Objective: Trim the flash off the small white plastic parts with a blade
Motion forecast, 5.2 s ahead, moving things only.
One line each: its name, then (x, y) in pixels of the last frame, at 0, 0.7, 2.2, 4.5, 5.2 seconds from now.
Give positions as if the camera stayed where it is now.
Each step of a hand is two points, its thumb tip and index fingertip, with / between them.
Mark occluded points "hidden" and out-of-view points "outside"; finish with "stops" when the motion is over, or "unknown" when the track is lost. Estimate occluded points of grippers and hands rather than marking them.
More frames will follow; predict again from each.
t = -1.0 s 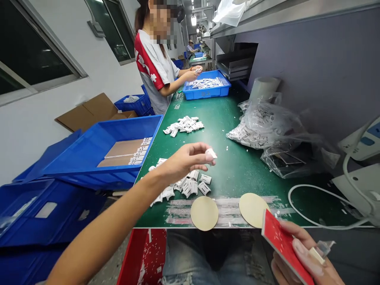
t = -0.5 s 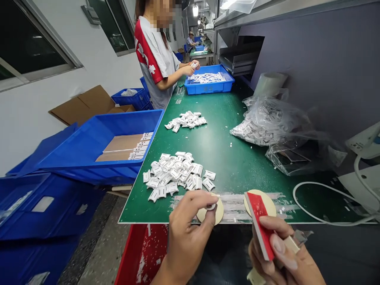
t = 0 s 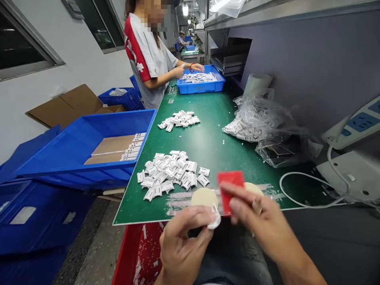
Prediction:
red sanding pad: (232, 191) (215, 230) (240, 189) hidden (257, 215)
small trimming knife: (256, 208) (254, 232) (263, 209) hidden (289, 233)
small white plastic part: (214, 218) hidden (215, 226) (225, 263) (219, 237)
left hand: (209, 221)/(193, 207) (212, 226)/(196, 238) (210, 223)/(212, 225) (214, 264)/(222, 253) (217, 238)/(213, 234)
right hand: (234, 198)/(225, 180) (239, 199)/(226, 185) (233, 190)/(225, 173) unknown

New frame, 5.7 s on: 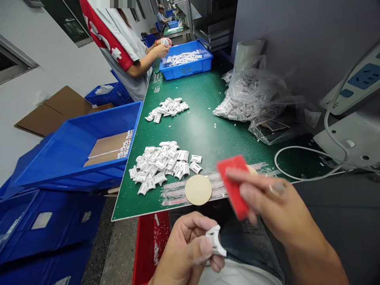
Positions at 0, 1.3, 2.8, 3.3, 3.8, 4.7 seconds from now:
red sanding pad: (236, 185) (235, 194) (236, 191) (248, 182) (230, 189) (219, 191)
small trimming knife: (275, 191) (241, 216) (222, 219) (234, 203) (233, 206) (221, 223)
small white plastic part: (216, 241) (203, 209) (200, 214) (203, 219) (199, 216) (204, 221)
left hand: (208, 243)/(214, 230) (200, 220)/(199, 220) (197, 235)/(203, 236) (201, 231)/(196, 233) (201, 214)/(195, 221) (203, 234)/(203, 234)
right hand: (228, 201)/(217, 200) (237, 217)/(220, 204) (228, 218)/(216, 196) (237, 209)/(226, 192) (203, 216)/(211, 200) (206, 231)/(229, 225)

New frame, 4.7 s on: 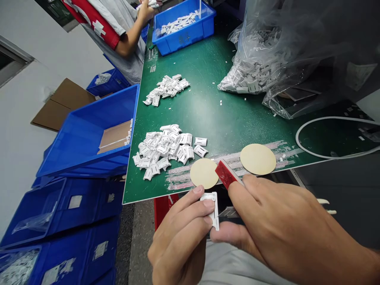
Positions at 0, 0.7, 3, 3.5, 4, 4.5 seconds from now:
red sanding pad: (227, 177) (232, 182) (229, 256) (206, 219) (283, 192) (227, 144)
small trimming knife: (230, 213) (231, 218) (303, 273) (265, 243) (313, 204) (262, 156)
small white plastic part: (201, 142) (201, 142) (198, 192) (192, 233) (199, 192) (208, 172)
left hand: (210, 222)/(210, 223) (213, 220)/(212, 223) (195, 192)/(178, 186) (190, 219)/(163, 234) (201, 192)/(182, 197) (207, 184)/(189, 203)
right hand: (212, 224)/(239, 213) (219, 224)/(245, 221) (256, 284)/(245, 227) (225, 210)/(229, 169) (299, 184)/(274, 178) (227, 148)/(226, 137)

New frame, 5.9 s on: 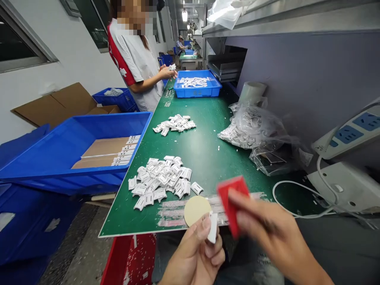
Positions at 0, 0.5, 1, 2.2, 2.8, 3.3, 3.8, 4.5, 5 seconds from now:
red sanding pad: (235, 204) (253, 225) (230, 183) (230, 179) (232, 189) (262, 189) (241, 197) (245, 219) (244, 218)
small trimming knife: (267, 224) (273, 237) (250, 204) (246, 192) (248, 206) (272, 216) (237, 221) (219, 237) (218, 234)
small white plastic part: hidden (203, 219) (207, 230) (218, 249) (208, 225) (205, 230) (204, 217) (201, 219) (201, 219)
right hand: (228, 247)/(219, 247) (266, 223)/(254, 219) (228, 202)/(218, 189) (229, 211)/(215, 202) (230, 216)/(211, 208) (267, 201)/(246, 186) (228, 216)/(221, 191) (229, 241)/(218, 215) (228, 238)/(216, 216)

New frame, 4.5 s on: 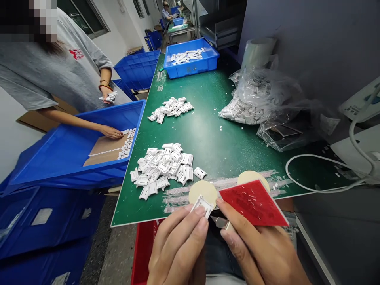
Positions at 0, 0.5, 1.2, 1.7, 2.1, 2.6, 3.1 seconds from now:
red sanding pad: (254, 203) (252, 201) (262, 186) (261, 187) (242, 186) (232, 190) (236, 191)
small trimming knife: (224, 225) (223, 221) (237, 202) (241, 205) (242, 212) (228, 227) (228, 225)
small white plastic part: (203, 207) (203, 207) (209, 214) (210, 217) (200, 214) (207, 221) (209, 222)
left hand: (197, 227)/(206, 223) (198, 225)/(206, 224) (205, 221)/(206, 228) (204, 223)/(206, 223) (204, 213)/(198, 212) (211, 231)/(205, 235) (213, 236)/(210, 236)
right hand: (236, 228)/(221, 202) (235, 224)/(220, 202) (242, 207)/(230, 187) (244, 209)/(230, 204) (241, 202)/(237, 228) (211, 245)/(235, 233) (217, 239)/(236, 227)

